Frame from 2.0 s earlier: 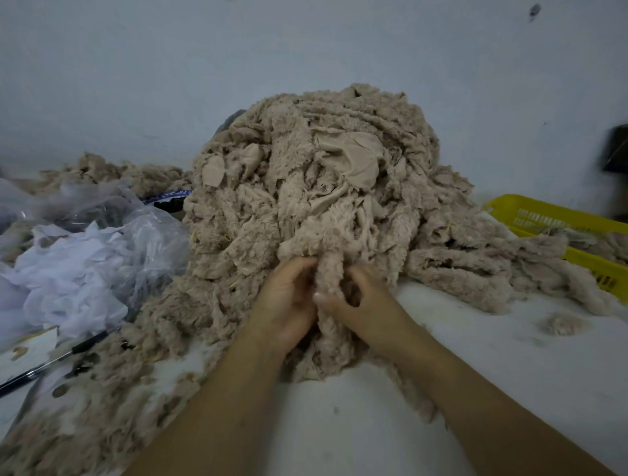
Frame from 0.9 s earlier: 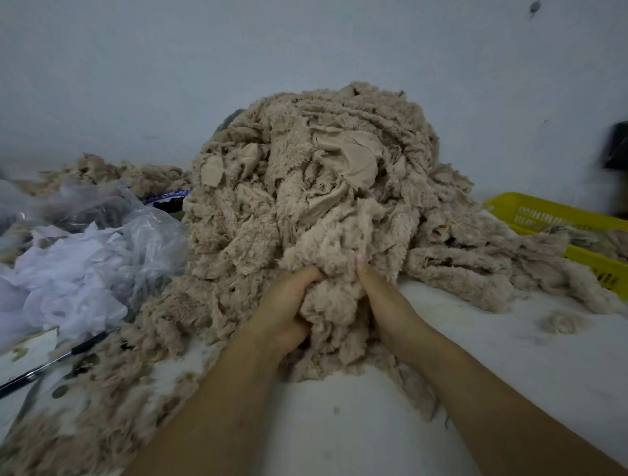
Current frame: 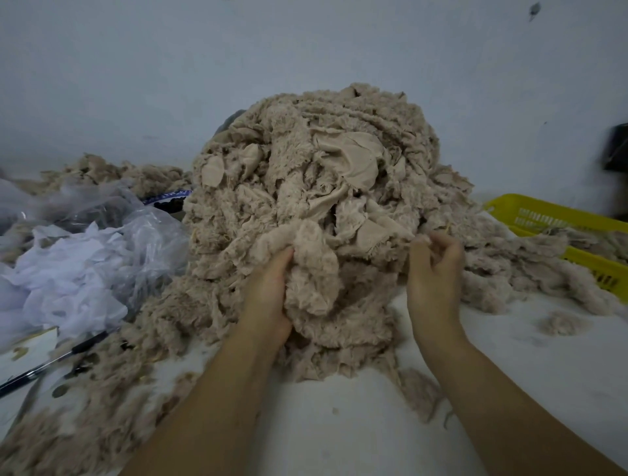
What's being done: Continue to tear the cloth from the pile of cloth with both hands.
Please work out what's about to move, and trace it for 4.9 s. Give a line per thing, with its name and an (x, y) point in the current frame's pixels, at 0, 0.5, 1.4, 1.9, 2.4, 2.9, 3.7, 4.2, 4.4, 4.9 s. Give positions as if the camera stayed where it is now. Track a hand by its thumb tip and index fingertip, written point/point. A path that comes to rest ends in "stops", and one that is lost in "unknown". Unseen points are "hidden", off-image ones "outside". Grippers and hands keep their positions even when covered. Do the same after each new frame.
beige furry cloth piece: (314, 270) (369, 292) (348, 292) (343, 313) (302, 286) (370, 296) (522, 231) (531, 254) stops
beige furry cloth scrap: hidden hidden hidden hidden hidden hidden (374, 252) (355, 282) (372, 278) (370, 263)
left hand: (296, 245)/(307, 242) (386, 309)/(387, 311) (338, 252)/(352, 260) (363, 280)/(363, 284) (284, 240)/(304, 238) (349, 251)/(359, 247) (364, 290)/(350, 262) (355, 270)/(358, 275) (354, 276)/(347, 294) (344, 254)/(357, 275)
right hand: (417, 234)/(419, 235) (370, 262)/(356, 272) (380, 239)/(348, 251) (398, 253)/(385, 254) (306, 320)/(304, 325) (382, 243)/(356, 242) (465, 227)/(420, 238) (365, 264)/(371, 287) (406, 242)/(392, 248) (406, 258)/(401, 263)

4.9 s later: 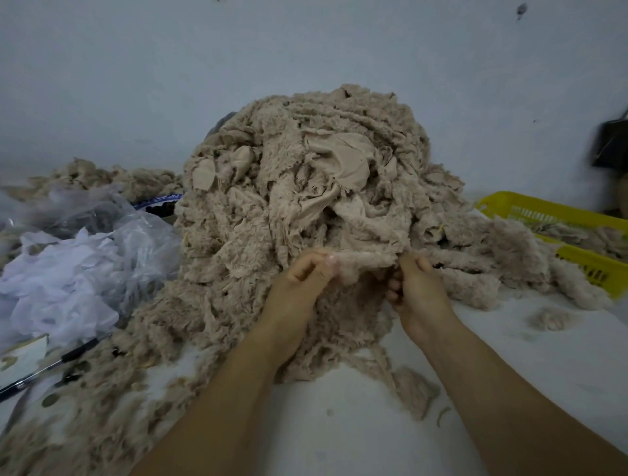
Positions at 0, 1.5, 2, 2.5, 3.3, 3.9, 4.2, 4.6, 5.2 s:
beige furry cloth scrap: (361, 262) (487, 268) (487, 268) (487, 268) (487, 268) hidden hidden hidden hidden
beige furry cloth piece: hidden (312, 250) (324, 286) (333, 303) (339, 262) (474, 185) (510, 243) stops
beige frayed cloth piece: hidden hidden (369, 241) (369, 241) (369, 241) (369, 241) (369, 241) (353, 255) (349, 299)
left hand: (334, 254)/(348, 274) (247, 250)/(274, 253) (327, 260)/(344, 265) (322, 248)/(344, 269) (342, 267)/(344, 248) (314, 249)/(337, 245) (317, 260)/(338, 261) (305, 250)/(325, 265) (359, 290)/(359, 309)
right hand: (398, 256)/(393, 262) (401, 232)/(398, 256) (341, 255)/(318, 262) (311, 293)/(325, 296) (358, 245)/(341, 246) (442, 217)/(400, 220) (371, 241)/(358, 236) (334, 270)/(308, 278) (354, 252)/(347, 270)

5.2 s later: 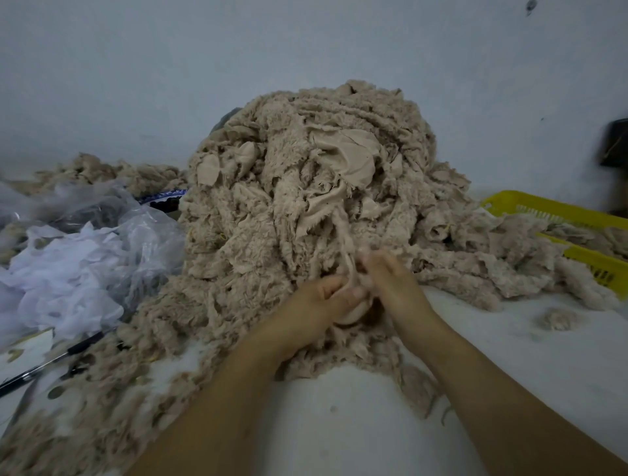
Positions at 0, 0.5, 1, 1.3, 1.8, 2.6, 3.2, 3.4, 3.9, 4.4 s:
beige frayed cloth piece: (353, 294) (344, 297) (347, 303) (366, 313) (299, 270) (322, 269) (271, 261) (306, 265) (341, 303) (312, 272)
left hand: (363, 286)/(363, 305) (349, 272)/(335, 287) (358, 297)/(340, 305) (371, 299)/(360, 308) (260, 237)/(284, 232) (305, 241)/(321, 247) (263, 237)/(270, 240) (296, 236)/(321, 244) (340, 266)/(345, 266) (293, 238)/(310, 246)
right hand: (358, 248)/(351, 267) (353, 255)/(356, 291) (345, 273)/(354, 291) (384, 256)/(382, 268) (352, 279)/(353, 282) (382, 267)/(376, 249) (354, 251)/(350, 265) (363, 246)/(345, 284) (344, 256)/(336, 255) (304, 291)/(310, 258)

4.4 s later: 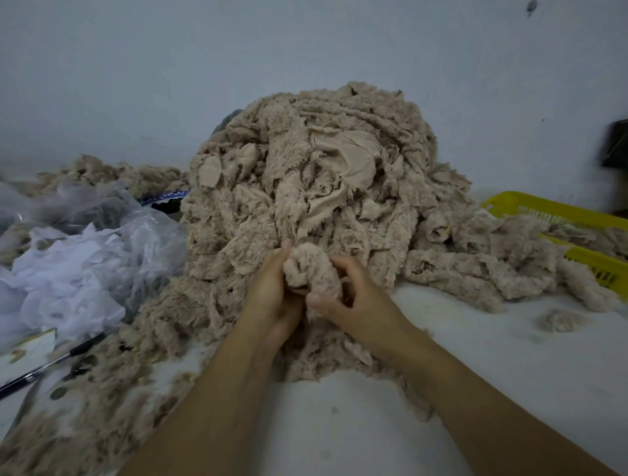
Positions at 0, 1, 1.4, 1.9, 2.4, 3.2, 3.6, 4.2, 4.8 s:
beige frayed cloth piece: (314, 275) (508, 250) (508, 250) (508, 250) (508, 250) (508, 250) (508, 250) hidden hidden
long beige furry cloth strip: hidden hidden hidden hidden (290, 212) (290, 212) (294, 224) (338, 274) (351, 226)
left hand: (294, 239)/(312, 248) (329, 259)/(339, 253) (322, 261)/(318, 274) (381, 308)/(368, 325) (333, 258)/(337, 257) (364, 293)/(362, 299) (290, 245)/(296, 256) (299, 240)/(314, 245) (367, 288)/(368, 305)
right hand: (305, 294)/(312, 260) (360, 258)/(342, 256) (322, 294)/(323, 307) (353, 256)/(348, 274) (313, 318)/(337, 333) (387, 242)/(362, 236) (413, 239)/(403, 254) (384, 245)/(403, 279) (362, 257)/(351, 268)

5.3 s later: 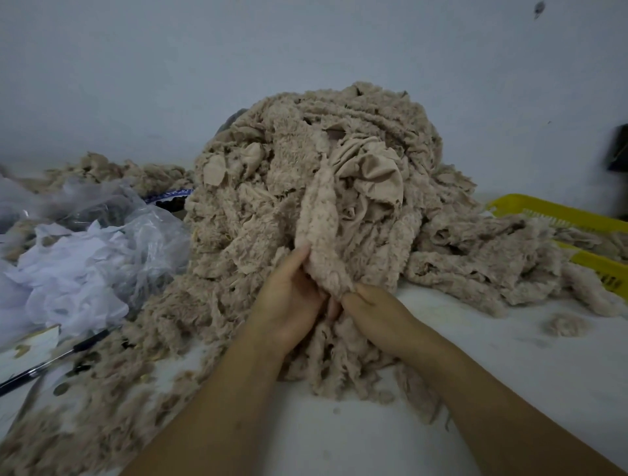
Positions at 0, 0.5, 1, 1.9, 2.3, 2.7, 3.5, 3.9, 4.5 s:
long beige furry cloth strip: (326, 250) (302, 265) (326, 263) (332, 263) (323, 270) (301, 265) (307, 266) (343, 234) (353, 258)
left hand: (313, 241)/(336, 239) (280, 233)/(305, 227) (331, 258)/(333, 247) (323, 248)/(342, 251) (309, 247)/(329, 243) (290, 252)/(293, 255) (270, 240)/(284, 228) (359, 275)/(371, 258) (350, 261)/(356, 274)
right hand: (339, 293)/(326, 319) (391, 258)/(393, 257) (326, 274)/(342, 291) (338, 279)/(338, 290) (361, 288)/(381, 284) (370, 270)/(385, 272) (376, 265)/(382, 263) (348, 258)/(341, 269) (379, 245)/(354, 249)

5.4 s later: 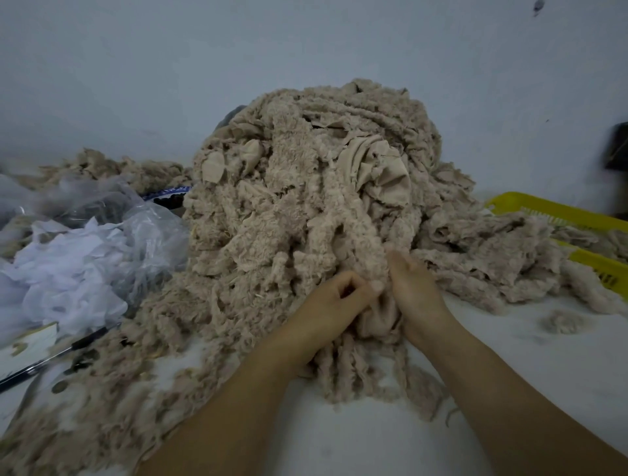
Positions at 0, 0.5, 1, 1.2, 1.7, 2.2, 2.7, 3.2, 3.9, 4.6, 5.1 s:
long beige furry cloth strip: (371, 270) (346, 271) (353, 277) (351, 277) (359, 276) (353, 279) (327, 283) (328, 306) (354, 282) (358, 252) (350, 276)
left hand: (380, 283)/(369, 303) (332, 265)/(337, 270) (334, 252)/(345, 258) (327, 250)/(335, 259) (323, 251)/(336, 256) (346, 259)/(353, 266) (290, 252)/(303, 259) (319, 244)/(335, 256) (262, 223)/(306, 223) (321, 252)/(329, 258) (343, 247)/(357, 262)
right hand: (386, 246)/(366, 251) (339, 286)/(338, 279) (365, 255)/(356, 281) (359, 260)/(362, 272) (390, 244)/(370, 251) (354, 248)/(349, 253) (324, 272)/(335, 306) (331, 269)/(310, 288) (368, 244)/(345, 263) (430, 228)/(414, 231) (338, 273)/(331, 259)

